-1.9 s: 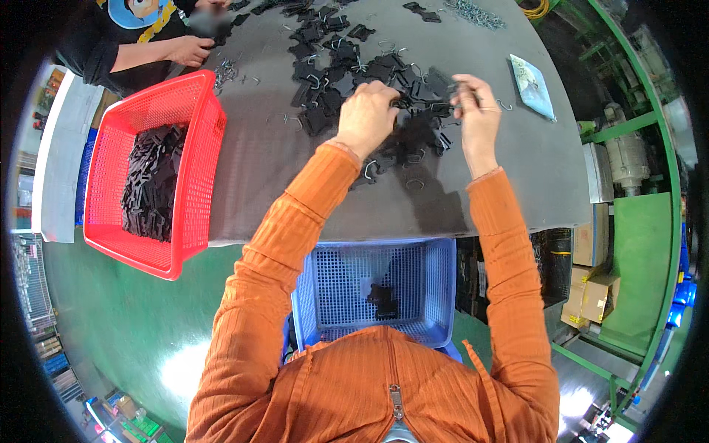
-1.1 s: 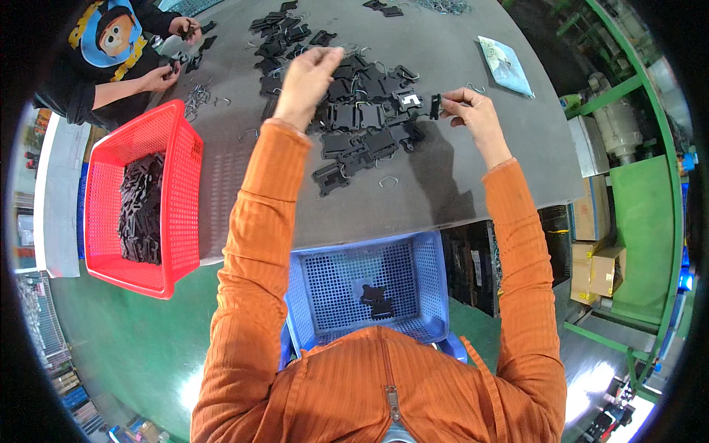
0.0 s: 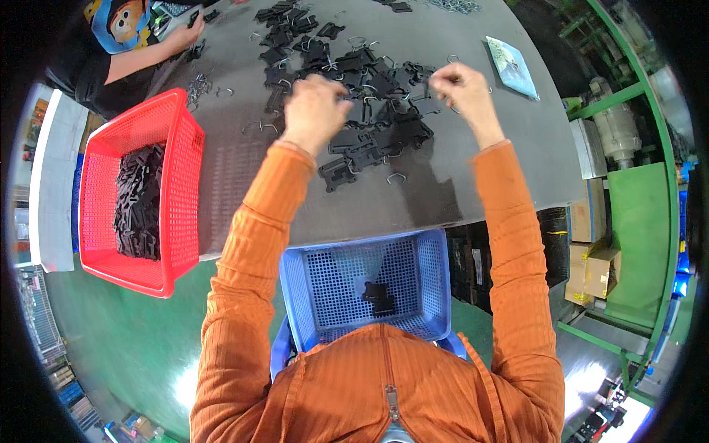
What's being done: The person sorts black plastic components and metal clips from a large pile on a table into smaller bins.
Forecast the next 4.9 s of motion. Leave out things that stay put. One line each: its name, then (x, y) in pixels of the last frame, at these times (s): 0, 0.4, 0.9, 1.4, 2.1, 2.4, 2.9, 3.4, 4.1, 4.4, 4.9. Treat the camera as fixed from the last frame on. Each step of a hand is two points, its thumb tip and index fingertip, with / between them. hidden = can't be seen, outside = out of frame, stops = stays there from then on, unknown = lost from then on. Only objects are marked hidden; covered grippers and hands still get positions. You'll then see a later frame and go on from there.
black plastic plate: (336, 173) (336, 173) (336, 173) (338, 167) (350, 279) (340, 294) (340, 294) (340, 294) (340, 294) hidden hidden
black plastic plate: hidden hidden hidden (347, 141) (339, 188) (365, 221) (365, 221) (365, 221) hidden hidden hidden
black plastic plate: hidden hidden hidden hidden (360, 218) (371, 254) stops
black plastic plate: hidden hidden hidden hidden hidden hidden hidden hidden (409, 148) (398, 180) (403, 182)
left hand: (349, 102)/(339, 93) (370, 106)/(365, 99) (328, 137)/(316, 146) (341, 178)/(325, 150) (327, 259)/(335, 258) (364, 190)/(359, 179) (388, 176)/(393, 150) (320, 175)/(331, 154) (318, 150)/(327, 135) (379, 127)/(400, 112) (391, 151)/(402, 135)
right hand: (431, 80)/(433, 78) (452, 91)/(444, 79) (365, 154)/(369, 149) (368, 136)/(366, 124) (384, 226)/(356, 195) (398, 185)/(388, 168) (411, 125)/(413, 109) (378, 152)/(380, 141) (405, 157)/(409, 133) (430, 123)/(429, 100) (408, 153)/(409, 127)

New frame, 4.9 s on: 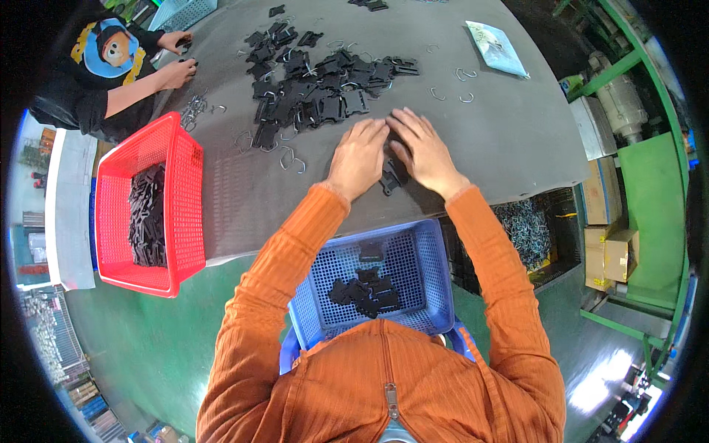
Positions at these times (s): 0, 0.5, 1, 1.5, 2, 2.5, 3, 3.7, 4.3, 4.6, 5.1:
black plastic plate: hidden hidden (411, 126) (434, 151) (434, 151) (434, 151) hidden hidden hidden hidden hidden
bunch of black plastic plates: hidden hidden (412, 90) (408, 85) (415, 82) (439, 146) (379, 217) hidden hidden hidden hidden
black plastic plate: hidden hidden (387, 140) (387, 140) (387, 140) (386, 151) (351, 215) hidden hidden hidden hidden
black plastic plate: hidden hidden hidden hidden hidden hidden (332, 142) (332, 142) (332, 142) (335, 145) (328, 166)
bunch of black plastic plates: hidden hidden hidden hidden hidden hidden (361, 96) (361, 96) (376, 89) (372, 88) (396, 70)
left hand: (375, 147)/(384, 130) (349, 142)/(360, 124) (347, 132)/(354, 112) (360, 114)/(352, 107) (325, 95)/(324, 89) (383, 146)/(379, 136) (359, 211)/(359, 205) (292, 123)/(291, 121) (333, 125)/(321, 102) (344, 160)/(333, 134) (335, 176)/(326, 151)
right hand: (393, 148)/(390, 121) (373, 91)/(372, 76) (399, 130)/(398, 122) (411, 87)/(415, 77) (409, 91)/(417, 78) (433, 148)/(437, 138) (382, 220)/(386, 211) (411, 128)/(411, 105) (371, 102)/(374, 79) (370, 104)/(376, 74) (387, 80)/(398, 64)

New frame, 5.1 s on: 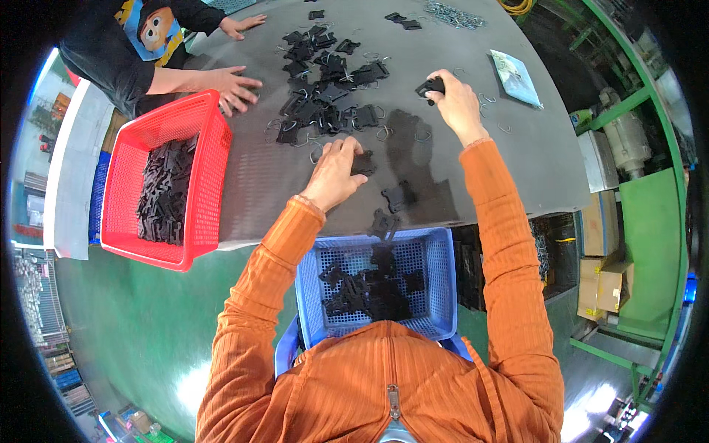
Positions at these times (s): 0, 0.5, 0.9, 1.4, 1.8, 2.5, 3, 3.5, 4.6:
bunch of black plastic plates: (431, 87) (426, 143) (388, 247) hidden hidden hidden hidden hidden hidden
black plastic plate: (399, 196) (399, 196) (378, 220) hidden hidden hidden hidden hidden hidden
black plastic plate: hidden hidden hidden hidden hidden hidden hidden (374, 136) (385, 219)
left hand: (362, 177)/(357, 152) (360, 176)/(355, 158) (365, 244)/(375, 230) (335, 121)/(335, 115) (349, 110)/(352, 105) (334, 91)/(338, 86) (330, 93)/(333, 91) (337, 164)/(335, 148) (310, 142)/(310, 135)
right hand: (421, 95)/(433, 82) (422, 144)/(423, 137) (394, 225)/(392, 211) (387, 123)/(386, 116) (371, 106)/(374, 94) (381, 128)/(386, 107) (362, 122)/(369, 111) (375, 150)/(387, 131) (402, 222)/(392, 205)

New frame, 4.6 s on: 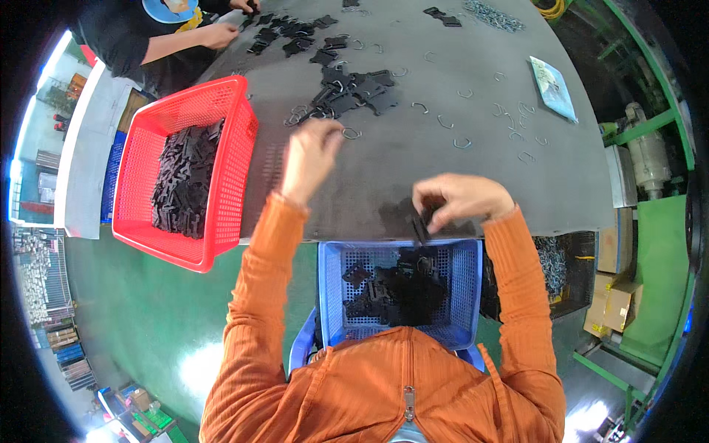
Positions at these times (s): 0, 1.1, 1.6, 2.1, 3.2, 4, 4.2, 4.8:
bunch of black plastic plates: hidden hidden (361, 89) (450, 102) hidden hidden hidden hidden
bunch of black plastic plates: hidden hidden hidden hidden (376, 86) (388, 98) (383, 94) (360, 131)
bunch of black plastic plates: hidden hidden hidden hidden (354, 86) (348, 106) (352, 103) (314, 116)
left hand: (346, 138)/(345, 131) (308, 77)/(318, 72) (340, 93)/(331, 71) (353, 74)/(348, 78) (362, 92)/(346, 79) (353, 113)/(339, 97) (356, 110)/(343, 101) (318, 125)/(305, 109)
right hand: (437, 232)/(428, 212) (400, 219)/(390, 197) (376, 102)/(361, 82) (440, 94)/(459, 104) (378, 96)/(383, 74) (388, 111)/(402, 95) (381, 104)/(396, 90) (359, 146)/(370, 118)

